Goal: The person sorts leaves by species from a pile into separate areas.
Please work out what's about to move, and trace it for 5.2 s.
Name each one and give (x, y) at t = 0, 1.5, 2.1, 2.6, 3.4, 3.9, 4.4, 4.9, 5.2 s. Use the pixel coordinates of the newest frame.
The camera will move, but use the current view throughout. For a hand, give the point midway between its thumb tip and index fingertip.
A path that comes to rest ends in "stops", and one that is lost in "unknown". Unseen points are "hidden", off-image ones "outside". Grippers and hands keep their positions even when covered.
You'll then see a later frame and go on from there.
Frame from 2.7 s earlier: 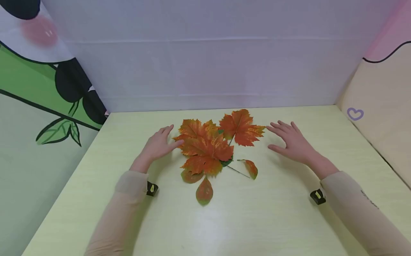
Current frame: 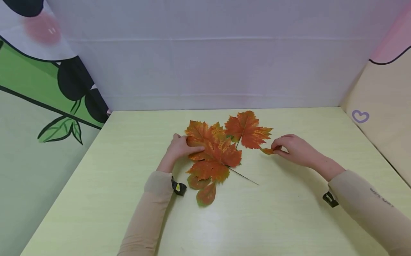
small orange oval leaf: (268, 151) (290, 121) (295, 122) stops
right hand: (267, 152) (289, 120) (293, 120) (298, 121) (274, 128) (246, 148) (216, 179) (199, 196) (198, 200)

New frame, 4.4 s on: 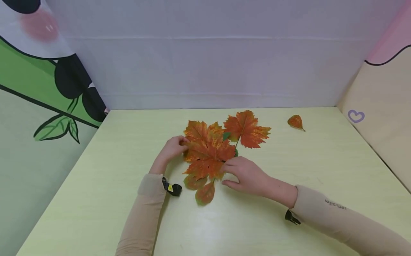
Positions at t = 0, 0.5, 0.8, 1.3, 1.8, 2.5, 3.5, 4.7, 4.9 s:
small orange oval leaf: (205, 193) (203, 196) (204, 198) (204, 196) (211, 187) (241, 154) (280, 134) (308, 120) (310, 121)
right hand: (216, 178) (199, 195) (197, 199) (199, 197) (208, 187) (234, 151) (274, 131) (307, 114) (309, 116)

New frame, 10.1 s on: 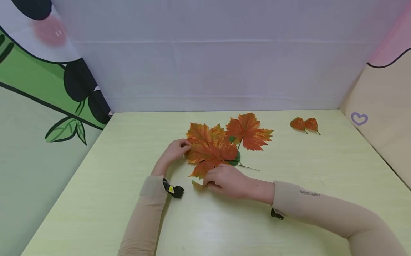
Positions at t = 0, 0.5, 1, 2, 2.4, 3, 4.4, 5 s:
small orange oval leaf: (198, 186) (230, 160) (246, 152) (286, 124) (291, 125) (293, 126) stops
right hand: (200, 186) (225, 165) (244, 151) (285, 128) (288, 126) (289, 128) (235, 153) (233, 155)

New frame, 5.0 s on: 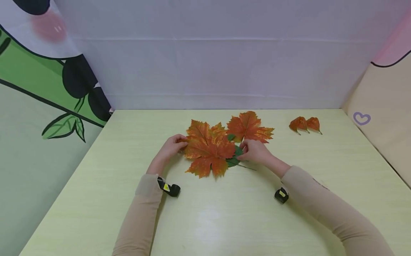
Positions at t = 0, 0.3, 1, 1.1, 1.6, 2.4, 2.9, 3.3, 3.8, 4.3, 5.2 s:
small green leaf: (238, 151) (241, 148) (268, 142) (274, 141) (302, 140) (334, 142) stops
right hand: (233, 154) (239, 154) (265, 148) (271, 147) (299, 145) (333, 147) (334, 145) (314, 140) (269, 137) (235, 136) (237, 137)

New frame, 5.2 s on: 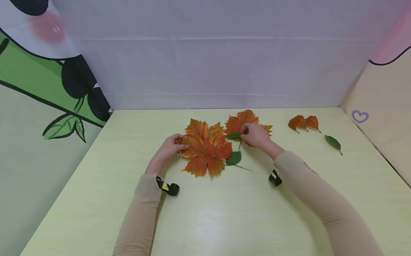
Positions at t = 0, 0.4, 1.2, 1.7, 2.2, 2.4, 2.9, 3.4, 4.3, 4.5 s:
small green leaf: (234, 136) (244, 133) (243, 141) (254, 140) (286, 130) (297, 131) (316, 138) (320, 141) stops
right hand: (235, 136) (245, 134) (243, 140) (254, 137) (283, 124) (294, 122) (305, 129) (309, 133) (264, 141) (249, 149)

